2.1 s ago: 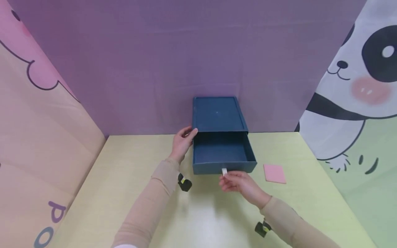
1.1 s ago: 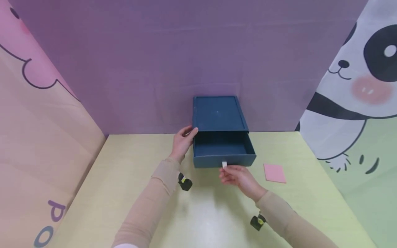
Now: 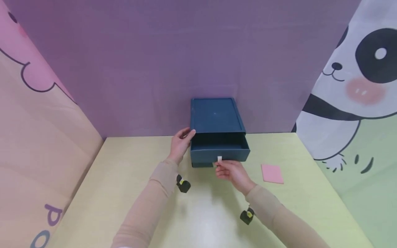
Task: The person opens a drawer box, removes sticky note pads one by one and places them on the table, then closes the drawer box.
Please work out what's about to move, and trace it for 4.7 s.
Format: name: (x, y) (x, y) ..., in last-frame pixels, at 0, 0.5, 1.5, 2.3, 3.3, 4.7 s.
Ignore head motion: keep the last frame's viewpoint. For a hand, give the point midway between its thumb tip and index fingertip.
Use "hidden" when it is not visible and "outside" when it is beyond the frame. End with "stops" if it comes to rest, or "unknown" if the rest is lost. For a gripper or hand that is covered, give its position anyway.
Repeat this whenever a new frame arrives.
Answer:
dark blue drawer with white pull tab: (220, 152) (219, 147) (218, 144) (218, 141) stops
right hand: (217, 164) (217, 159) (216, 153) (216, 149) (216, 146) (217, 150)

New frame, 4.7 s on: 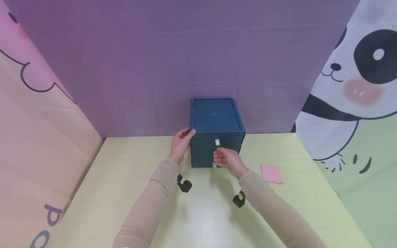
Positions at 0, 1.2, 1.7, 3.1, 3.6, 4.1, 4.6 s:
right hand: (216, 150) (218, 163) (216, 156) (213, 157) (214, 158) (214, 161) (215, 163)

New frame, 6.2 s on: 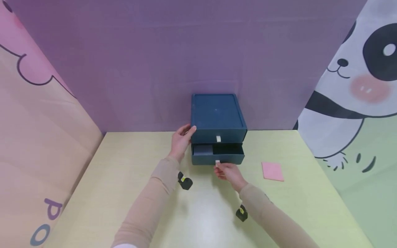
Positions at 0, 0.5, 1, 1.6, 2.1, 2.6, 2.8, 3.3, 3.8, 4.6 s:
dark blue drawer with white pull tab: (218, 156) (218, 157) (218, 159) (218, 161) (218, 162) (218, 163) (219, 164) (219, 165) stops
right hand: (216, 166) (217, 169) (217, 172) (217, 176) (217, 178) (217, 181) (217, 183) (218, 184) (218, 186) (219, 189)

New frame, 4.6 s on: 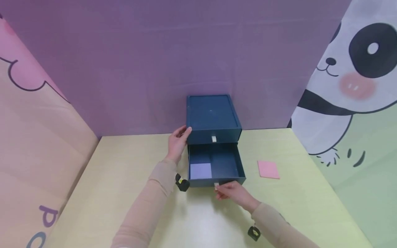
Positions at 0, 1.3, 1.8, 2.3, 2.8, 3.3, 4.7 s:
right hand: (216, 189) (217, 196) (219, 204) (211, 176) (203, 175) (205, 176) (210, 167)

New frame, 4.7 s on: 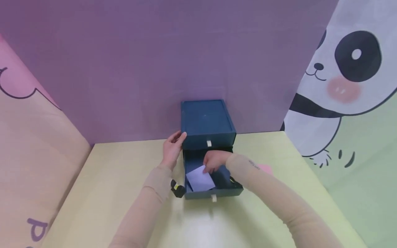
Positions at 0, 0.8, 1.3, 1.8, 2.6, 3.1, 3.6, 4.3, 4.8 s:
lavender sticky note pad: (200, 179) (209, 165) (220, 157) (228, 161) (244, 167) (259, 173) (266, 187) (268, 195) (266, 194)
right hand: (205, 172) (216, 159) (227, 153) (233, 157) (251, 163) (265, 169) (274, 183) (277, 192) (276, 191)

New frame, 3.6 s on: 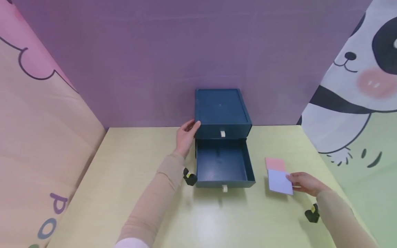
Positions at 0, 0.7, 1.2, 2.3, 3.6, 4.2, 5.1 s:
lavender sticky note pad: (280, 182) (282, 190) stops
right hand: (288, 178) (289, 187) (288, 186) (276, 170) (240, 186) (231, 204) (224, 196)

